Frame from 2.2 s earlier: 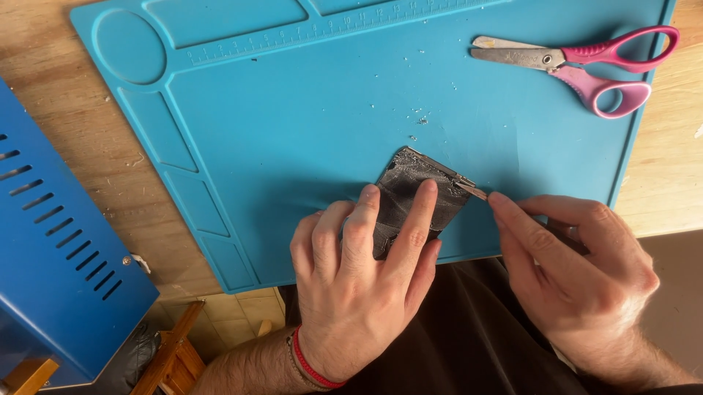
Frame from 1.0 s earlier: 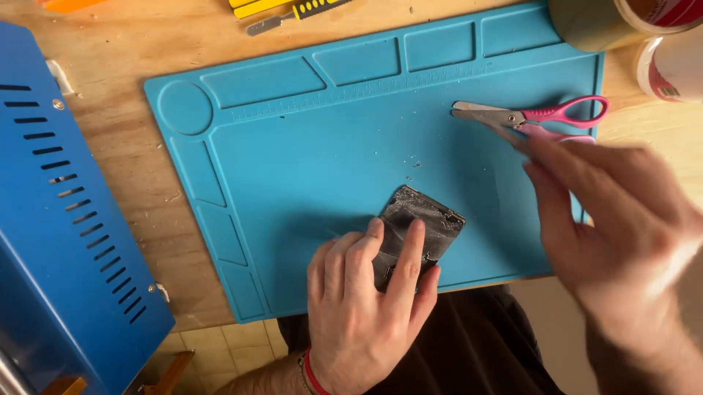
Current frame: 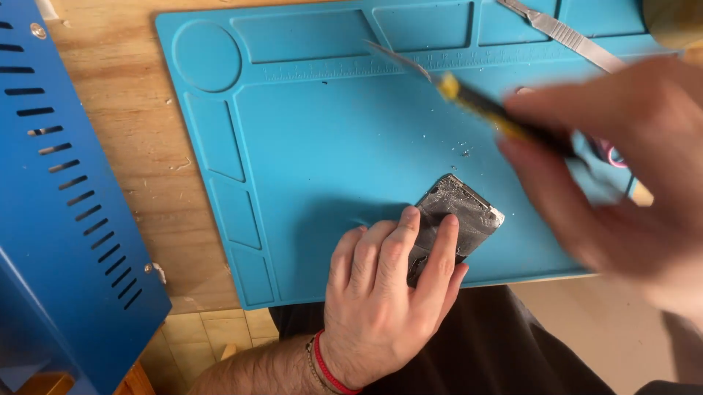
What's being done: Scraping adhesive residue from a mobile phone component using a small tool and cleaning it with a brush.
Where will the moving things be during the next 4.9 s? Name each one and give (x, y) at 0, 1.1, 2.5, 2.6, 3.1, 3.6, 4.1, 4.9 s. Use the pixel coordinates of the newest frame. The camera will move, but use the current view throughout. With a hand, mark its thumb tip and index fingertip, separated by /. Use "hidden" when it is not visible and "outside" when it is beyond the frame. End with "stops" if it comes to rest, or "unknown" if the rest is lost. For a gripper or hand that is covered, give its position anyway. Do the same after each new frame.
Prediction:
yellow and black pry tool: hidden (562, 325) (579, 198) (579, 198) (606, 200) (605, 246) (561, 233) (538, 232)
left hand: (462, 262)/(451, 221) (498, 296)/(491, 287) (462, 241)/(461, 207) (464, 241)/(461, 207) (476, 251)/(467, 210) (473, 250)/(468, 210) (464, 248)/(462, 209) (460, 242)/(459, 207)

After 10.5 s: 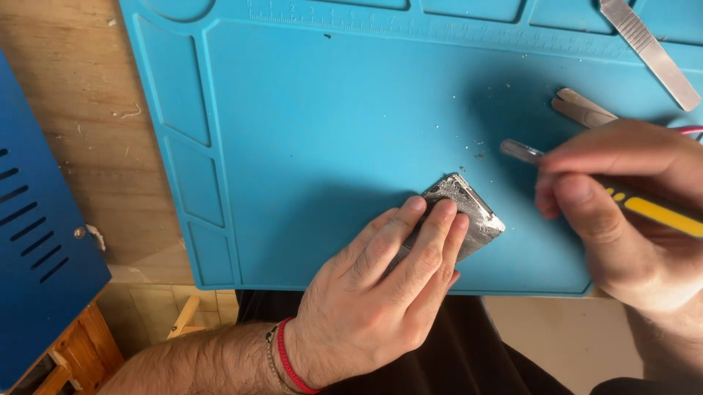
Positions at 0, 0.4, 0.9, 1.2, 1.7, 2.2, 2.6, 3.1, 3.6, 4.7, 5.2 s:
yellow and black pry tool: (662, 215) (628, 209) (634, 216) (617, 219) (610, 224) (622, 210) (615, 203) (630, 157) (595, 101) (577, 128) (579, 125)
right hand: (556, 181)/(549, 165) (547, 179)/(531, 186) (543, 178)/(520, 206) (535, 182)/(513, 209) (533, 186)/(512, 204) (541, 175)/(520, 196) (527, 178)/(511, 191) (532, 173)/(521, 166) (461, 167)/(487, 155) (455, 179)/(472, 170) (452, 183)/(467, 172)

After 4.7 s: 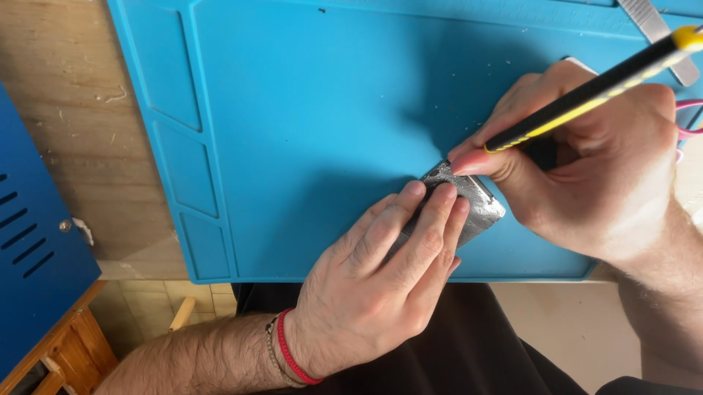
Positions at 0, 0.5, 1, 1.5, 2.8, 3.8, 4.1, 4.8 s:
yellow and black pry tool: (582, 99) (585, 96) (578, 100) (575, 107) (583, 112) (565, 112) (572, 108) (594, 109)
right hand: (457, 158)/(473, 148) (454, 161)/(469, 151) (451, 157)/(463, 151) (446, 167)/(465, 150) (446, 172)/(457, 157) (449, 165)/(455, 157) (449, 164)/(466, 152) (461, 156)/(473, 144)

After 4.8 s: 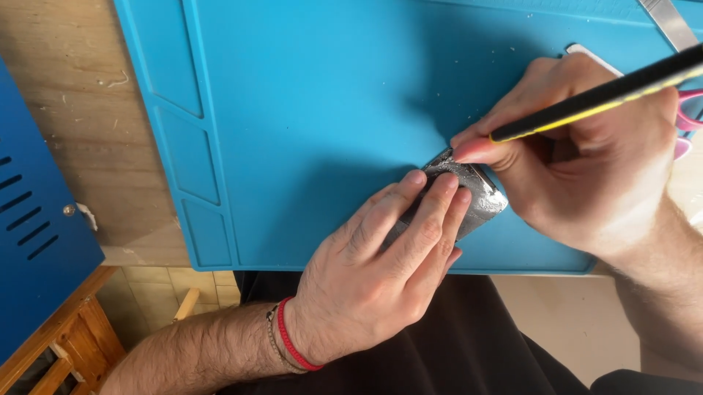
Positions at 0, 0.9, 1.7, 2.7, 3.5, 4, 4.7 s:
yellow and black pry tool: (601, 98) (599, 102) (594, 101) (589, 110) (656, 121) (666, 184) (613, 122)
right hand: (464, 145)/(478, 134) (463, 147)/(468, 141) (458, 151)/(468, 141) (466, 147)/(474, 143) (517, 147)/(540, 131) (596, 177)/(604, 154) (539, 139)/(530, 142)

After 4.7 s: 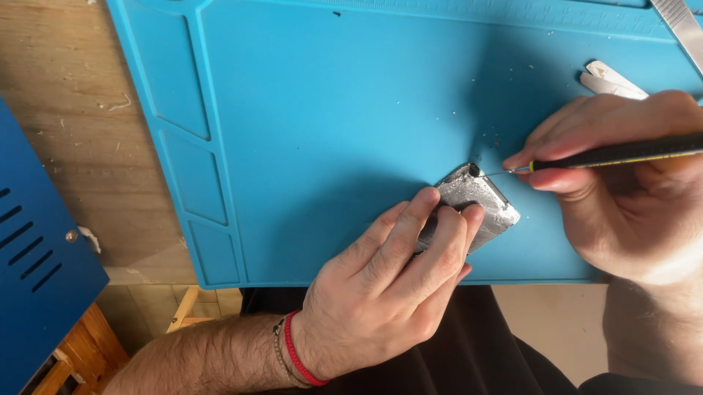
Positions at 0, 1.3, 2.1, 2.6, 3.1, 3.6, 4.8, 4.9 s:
phone with cracked black screen: (437, 235) (438, 237) (443, 243) (431, 247) (439, 254) (397, 289) (387, 321) (389, 328)
yellow and black pry tool: (632, 153) (652, 154) (651, 106) outside stops
purple toothbrush: hidden hidden hidden hidden outside outside (642, 203) (642, 275)
left hand: (462, 252)/(478, 209) (468, 264)/(479, 209) (475, 281)/(468, 243) (452, 282)/(399, 206) (456, 278)/(433, 203) (429, 312)/(427, 227) (428, 358)/(431, 265) (430, 356)/(432, 265)
right hand: (551, 162)/(540, 162) (555, 160)/(563, 142) (630, 95)/(660, 112) unknown

